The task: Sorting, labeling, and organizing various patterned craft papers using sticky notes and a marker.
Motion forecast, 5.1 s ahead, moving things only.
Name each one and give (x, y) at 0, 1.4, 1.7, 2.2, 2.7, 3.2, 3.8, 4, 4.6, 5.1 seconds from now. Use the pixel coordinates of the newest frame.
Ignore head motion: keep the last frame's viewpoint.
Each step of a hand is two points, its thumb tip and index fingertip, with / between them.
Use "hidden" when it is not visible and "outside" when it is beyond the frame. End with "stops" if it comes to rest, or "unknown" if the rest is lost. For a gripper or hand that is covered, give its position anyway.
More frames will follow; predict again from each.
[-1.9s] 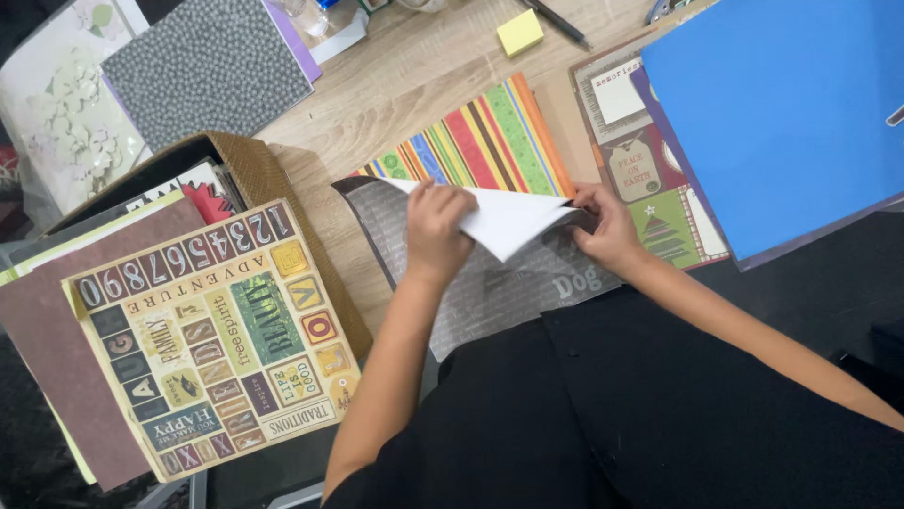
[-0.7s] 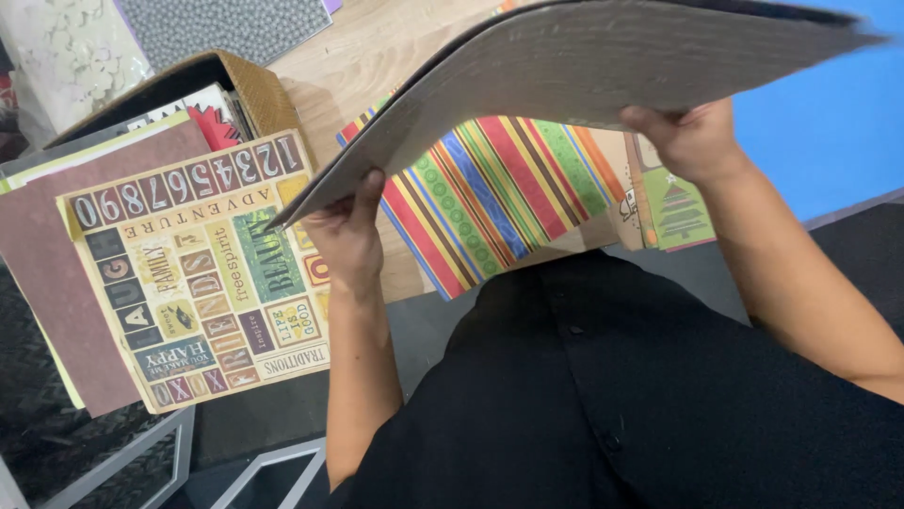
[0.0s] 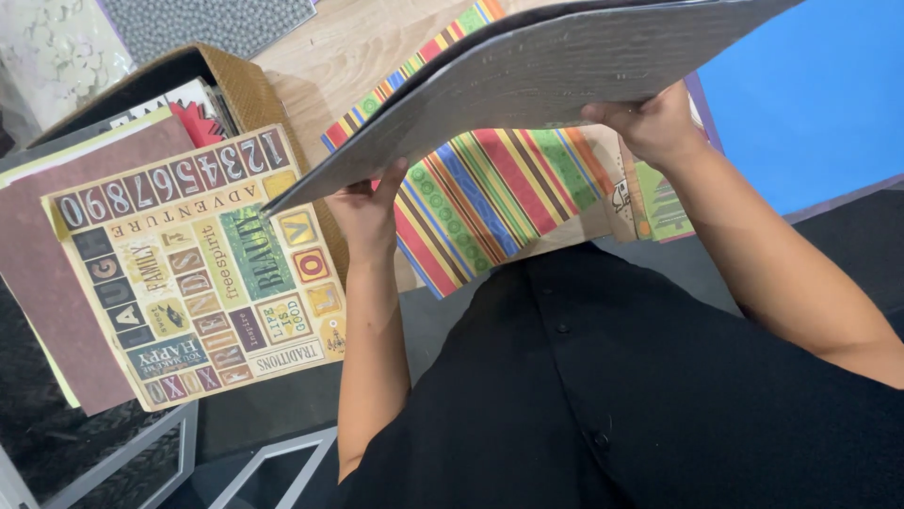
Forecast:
gray Dog-print paper stack: (508, 82) (489, 172) (486, 170) (486, 163) (489, 169) (489, 175) (488, 171) (486, 168) (480, 167) (482, 176)
yellow sticky note: hidden hidden hidden hidden outside (485, 39) (486, 37) (480, 39) (481, 46) (490, 60)
left hand: (401, 161)/(376, 146) (466, 87)/(468, 54) (466, 84)/(470, 55) (480, 54)/outside (463, 67)/(475, 30) (467, 80)/(478, 56) (487, 61)/(471, 41) (487, 61)/(465, 28) (479, 59)/(467, 38) (477, 63)/(472, 82)
right hand: (585, 109)/(598, 80) outside outside outside outside (497, 45)/(486, 42) (493, 55)/(485, 49) (493, 37)/(482, 41) (495, 42)/(485, 33) (492, 48)/(503, 56)

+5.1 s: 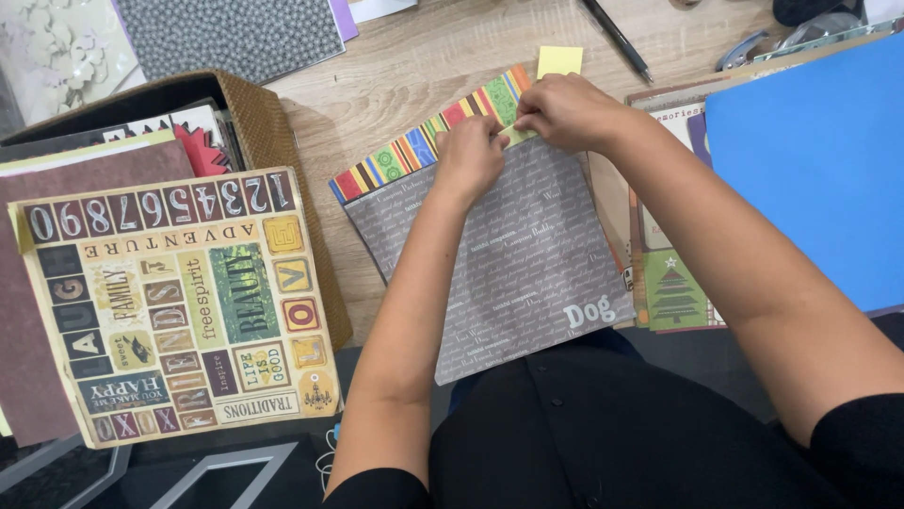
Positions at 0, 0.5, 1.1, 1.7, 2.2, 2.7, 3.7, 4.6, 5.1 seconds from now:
gray Dog-print paper stack: (490, 245) (481, 251) (481, 251) (481, 251) (481, 251) (481, 251) (487, 255) (191, 325) (211, 292)
yellow sticky note: (516, 134) (488, 137) (488, 137) (488, 137) (488, 137) (488, 137) (488, 137) outside (20, 240)
black pen: (617, 37) (603, 33) (479, 101) (486, 112) (494, 114) (499, 115) (672, 146) (644, 134) (648, 130)
left hand: (502, 135)/(495, 153) (485, 143)/(485, 136) (480, 147)/(474, 136) (476, 142)/(474, 136) (476, 141)/(474, 136) (475, 143)/(475, 136) (479, 146)/(470, 135) (0, 332)/outside (57, 273)/(34, 257)
right hand: (519, 123)/(528, 130) (625, 55)/(651, 54) (492, 122)/(492, 127) (493, 116)/(512, 125) (497, 117)/(514, 126) (499, 119)/(518, 126) (612, 127)/(626, 116) (642, 144)/(660, 167) (645, 148)/(664, 165)

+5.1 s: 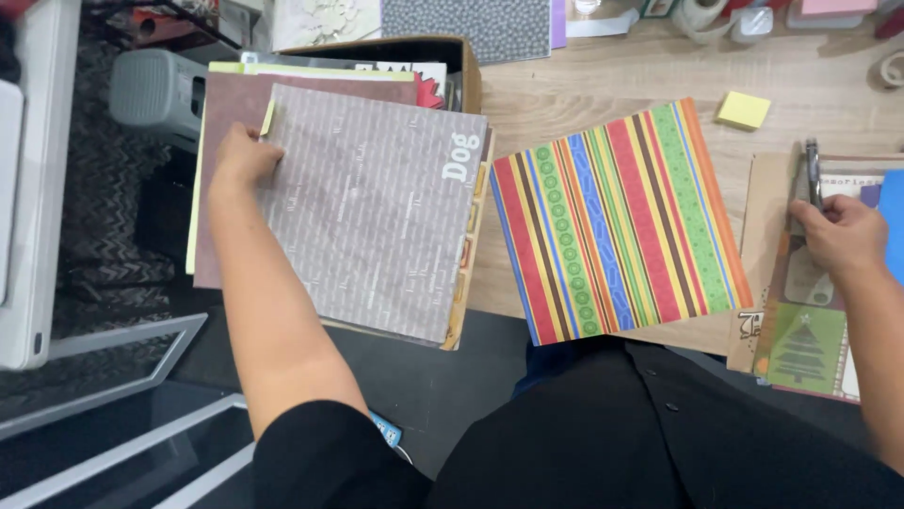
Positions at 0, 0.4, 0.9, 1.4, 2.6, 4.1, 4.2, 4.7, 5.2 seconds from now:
black pen: (814, 177) (795, 149) (794, 110) stops
Christmas-print paper stack: (819, 304) (819, 304) (819, 304) (819, 304) (862, 276) (657, 230) (667, 232) (684, 253) (670, 251)
tan paper with corner design: (763, 247) (763, 247) (763, 247) (763, 247) (819, 209) (554, 193) (559, 192) (584, 197) (591, 193)
blue and purple paper stack: (891, 212) (891, 212) (891, 212) outside outside outside stops
left hand: (273, 154)/(259, 138) (284, 151)/(271, 120) (425, 126)/(401, 79) (839, 257)/(846, 214) (831, 274)/(812, 260) (575, 262)/(534, 234) (581, 257)/(540, 238) (597, 291)/(607, 274) (597, 268)/(574, 250)
right hand: (795, 200)/(809, 221) (780, 170)/(791, 199) (801, 175)/(815, 154) outside outside (738, 268)/(780, 250) (748, 268)/(791, 250) (752, 278)/(801, 252) (764, 287)/(803, 267)

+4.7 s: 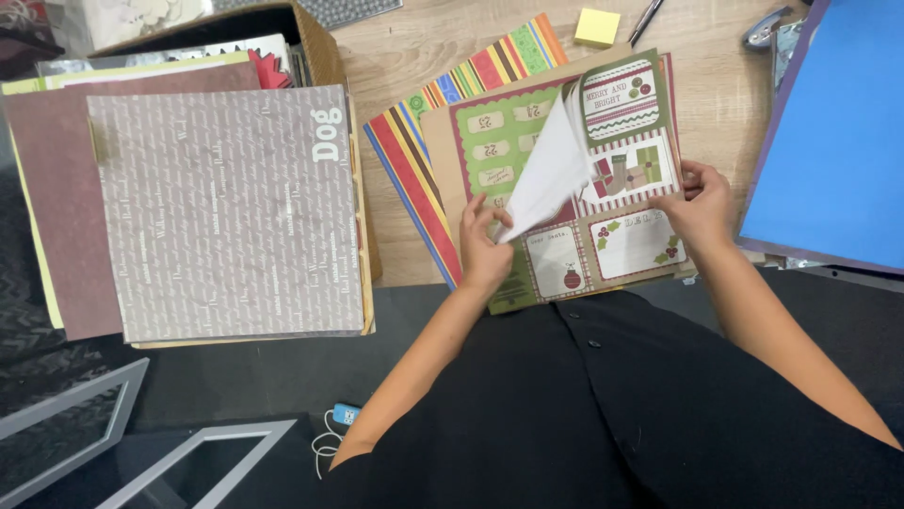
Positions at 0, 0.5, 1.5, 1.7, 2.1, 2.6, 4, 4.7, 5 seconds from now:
yellow sticky note pad: (596, 27) (596, 27) (596, 27) (596, 27) (596, 27) (596, 27) (602, 33) (613, 12) (602, 22)
black pen: (644, 20) (644, 20) (644, 20) (644, 20) (644, 20) (644, 20) (679, 4) outside outside
Christmas-print paper stack: (579, 191) (569, 191) (597, 223) (631, 195) (636, 251) (630, 179) (516, 192) stops
tan paper with corner design: (442, 163) (445, 157) (671, 138) stops
left hand: (505, 249)/(508, 230) (503, 225)/(477, 211) (510, 215)/(474, 179) (504, 235)/(497, 225) (500, 240)/(500, 217) (515, 200)/(508, 188) (590, 61)/(602, 29) (607, 29)/(596, 28) (610, 37)/(597, 4)
right hand: (644, 201)/(683, 166) (657, 207)/(686, 180) (697, 220)/(694, 193) (744, 222)/(740, 186) (734, 221)/(689, 198) (690, 196)/(693, 177) outside outside (614, 22)/(605, 12)

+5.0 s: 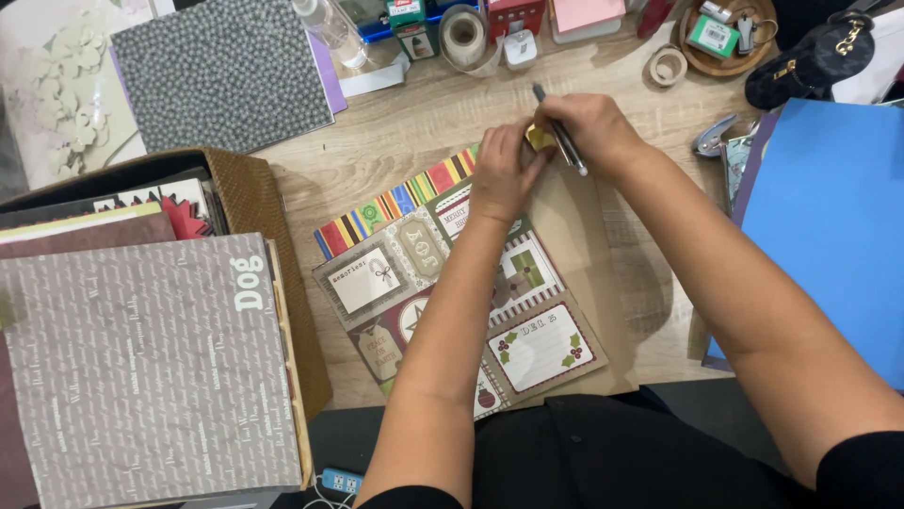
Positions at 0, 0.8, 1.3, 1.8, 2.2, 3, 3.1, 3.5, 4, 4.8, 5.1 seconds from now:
black pen: (561, 131) (626, 196) (591, 150) stops
yellow sticky note: hidden (524, 233) (512, 230) (500, 247) (500, 247) (470, 165) stops
left hand: (549, 149)/(531, 119) (523, 253)/(519, 257) (511, 256)/(508, 253) (469, 234)/(446, 183) (470, 235)/(447, 182) (470, 238)/(437, 175) (465, 240)/(437, 180) (468, 234)/(455, 195) stops
right hand: (551, 135)/(540, 127) (628, 186)/(615, 172) (523, 233)/(527, 226) (508, 265)/(510, 253) (507, 261)/(510, 249) (471, 167)/(479, 158) (471, 168)/(479, 157) (468, 167)/(478, 160) (466, 164)/(477, 141) (461, 177)/(455, 163) (465, 176)/(461, 166)

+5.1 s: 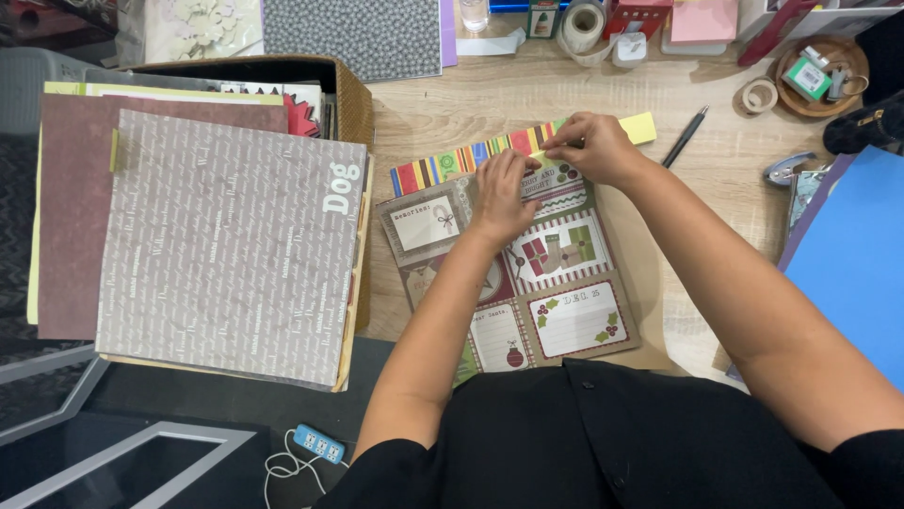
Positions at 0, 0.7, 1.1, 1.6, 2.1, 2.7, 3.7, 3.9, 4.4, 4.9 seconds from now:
black pen: (685, 137) (685, 137) (670, 163) (662, 125) (581, 135) stops
right hand: (547, 155)/(546, 145) (554, 146)/(570, 144) (706, 132)/(688, 129) (607, 126)/(622, 116) (544, 145)/(550, 152) (547, 147)/(552, 154) (550, 147)/(556, 154) (550, 146)/(556, 155) (553, 144)/(560, 154) (555, 143)/(563, 152)

